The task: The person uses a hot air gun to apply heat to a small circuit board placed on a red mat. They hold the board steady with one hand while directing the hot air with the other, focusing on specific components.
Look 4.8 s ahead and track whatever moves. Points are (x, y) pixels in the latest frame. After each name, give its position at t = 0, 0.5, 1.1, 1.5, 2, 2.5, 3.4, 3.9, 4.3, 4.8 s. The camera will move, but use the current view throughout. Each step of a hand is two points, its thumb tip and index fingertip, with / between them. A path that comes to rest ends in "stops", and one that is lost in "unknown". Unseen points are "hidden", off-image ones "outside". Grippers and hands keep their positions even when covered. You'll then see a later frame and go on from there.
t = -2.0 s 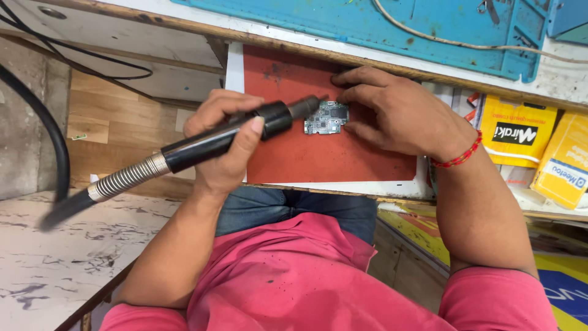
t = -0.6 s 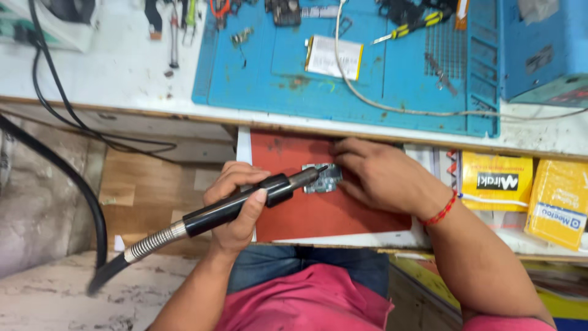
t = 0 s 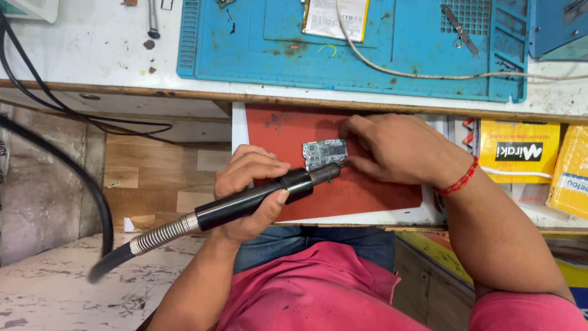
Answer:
black hot air gun: (237, 206) (227, 198) (235, 201) (227, 194) (226, 198) (232, 203) (233, 204) (230, 201) (236, 200) (227, 197)
left hand: (289, 192)/(284, 171) (273, 176)/(269, 161) (284, 190)/(280, 172) (275, 174)/(272, 160) (276, 185)/(273, 166) (283, 190)/(280, 171) (282, 190)/(277, 172) (278, 184)/(275, 165) (285, 188)/(280, 171) (273, 178)/(268, 162)

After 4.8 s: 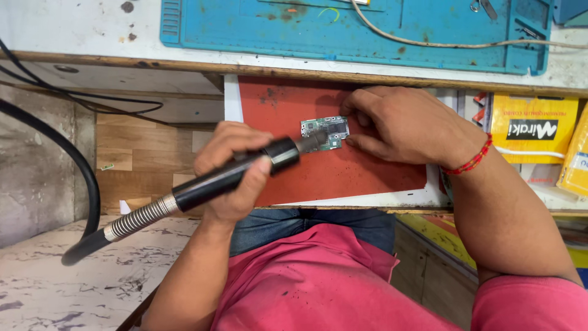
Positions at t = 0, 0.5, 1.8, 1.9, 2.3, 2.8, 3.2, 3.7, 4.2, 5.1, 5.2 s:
black hot air gun: (219, 182) (215, 175) (226, 184) (215, 181) (219, 190) (214, 192) (222, 200) (211, 192) (218, 192) (223, 201) (209, 197)
small green circuit board: (324, 132) (327, 135) (336, 144) (336, 147) (327, 146) (325, 150) (323, 141) stops
left hand: (268, 161)/(263, 144) (265, 153)/(261, 138) (274, 172)/(270, 157) (258, 160)/(257, 146) (265, 175)/(261, 157) (261, 166)/(256, 151) (271, 186)/(267, 167) (262, 173)/(258, 155) (267, 174)/(260, 154) (278, 191)/(272, 167) (268, 180)/(261, 159)
right hand: (356, 140)/(351, 116) (353, 142)/(357, 118) (361, 147)/(357, 121) (359, 151)/(358, 130) (355, 153)/(347, 130) (355, 153)/(345, 130) (349, 146)/(343, 123) stops

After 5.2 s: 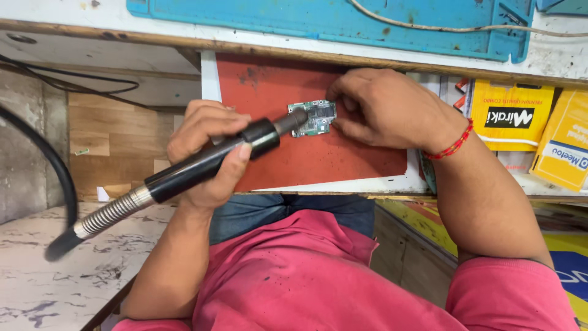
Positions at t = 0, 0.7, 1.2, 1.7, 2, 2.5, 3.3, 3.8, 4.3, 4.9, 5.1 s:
black hot air gun: (195, 169) (192, 160) (190, 184) (199, 184) (186, 177) (196, 164) (204, 174) (198, 167) (195, 165) (211, 175) (213, 171)
left hand: (257, 153)/(250, 132) (252, 141)/(244, 123) (249, 158)/(240, 139) (245, 155)/(236, 136) (232, 142)/(223, 124) (251, 140)/(244, 122) (257, 152)/(249, 129) (243, 138)/(237, 120) (238, 135)/(231, 119) (265, 161)/(255, 137) (268, 156)/(255, 132)
right hand: (342, 122)/(336, 100) (342, 122)/(336, 98) (338, 134)/(328, 92) (335, 130)/(326, 95) (333, 129)/(323, 95) (336, 131)/(322, 95) (339, 118)/(331, 93) stops

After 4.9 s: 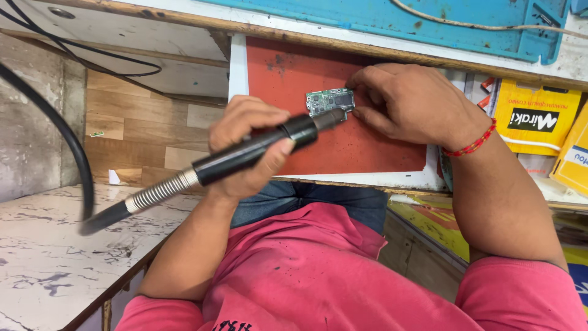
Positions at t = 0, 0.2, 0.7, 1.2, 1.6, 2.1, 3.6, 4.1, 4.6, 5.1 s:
black hot air gun: (238, 156) (240, 153) (232, 166) (229, 159) (232, 161) (235, 160) (229, 139) (224, 141) (231, 148) (239, 151)
left hand: (291, 146)/(283, 122) (294, 142)/(283, 118) (281, 142)/(274, 127) (281, 136)/(274, 123) (281, 140)/(274, 125) (288, 147)/(282, 128) (277, 117)/(265, 99) (273, 120)/(262, 101) (285, 129)/(273, 107) (291, 143)/(281, 118)
right hand: (362, 111)/(355, 85) (362, 111)/(356, 86) (360, 109)/(355, 83) (348, 131)/(343, 86) (357, 120)/(354, 79) (356, 119)/(352, 81) (356, 119)/(351, 80) (358, 119)/(352, 79) (364, 112)/(360, 83) (363, 109)/(361, 83)

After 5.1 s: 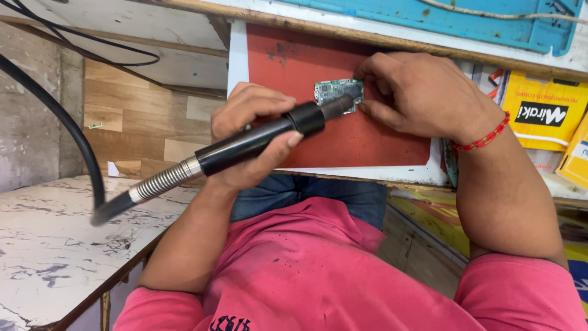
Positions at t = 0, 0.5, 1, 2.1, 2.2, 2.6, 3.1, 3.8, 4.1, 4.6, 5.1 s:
black hot air gun: (243, 146) (243, 141) (240, 148) (217, 135) (239, 154) (224, 142) (225, 141) (228, 144) (228, 140) (215, 142) (216, 132)
small green circuit board: (339, 96) (341, 93) (340, 99) (342, 93) (342, 96) (342, 90) (350, 89) stops
left hand: (295, 138)/(286, 113) (298, 133)/(290, 109) (295, 134)/(286, 113) (267, 105)/(258, 90) (292, 137)/(284, 117) (276, 124)/(273, 109) (276, 120)/(270, 107) (282, 125)/(274, 109) (276, 116)/(264, 100) (261, 116)/(255, 102) (261, 100)/(257, 90)
right hand: (368, 105)/(366, 78) (365, 106)/(360, 76) (368, 107)/(364, 79) (361, 111)/(355, 73) (362, 108)/(357, 71) (362, 112)/(357, 76) (372, 103)/(362, 67) (372, 104)/(359, 67) (371, 105)/(358, 70) (370, 109)/(357, 79) (373, 105)/(358, 71)

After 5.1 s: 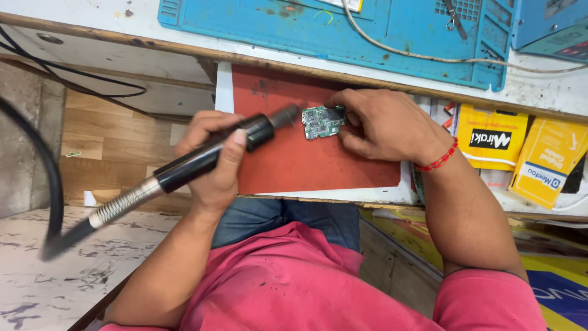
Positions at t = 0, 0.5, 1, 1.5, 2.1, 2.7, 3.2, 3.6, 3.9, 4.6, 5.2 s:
black hot air gun: (198, 162) (202, 160) (209, 164) (209, 165) (223, 178) (209, 161) (204, 161) (221, 178) (216, 168) (202, 165) (195, 163)
left hand: (241, 131)/(237, 122) (249, 135)/(240, 116) (257, 137)/(247, 119) (260, 142)/(249, 125) (280, 164)/(269, 142) (266, 143)/(254, 128) (252, 134)/(241, 121) (275, 164)/(267, 143) (271, 151)/(260, 133) (253, 143)/(247, 131) (239, 134)/(234, 123)
right hand: (346, 132)/(331, 102) (340, 130)/(333, 98) (337, 127)/(332, 100) (336, 126)/(332, 103) (336, 132)/(331, 103) (337, 128)/(333, 104) (338, 127)/(334, 104) (336, 127)/(332, 103) (335, 136)/(326, 100) (330, 133)/(322, 98) (330, 133)/(314, 100)

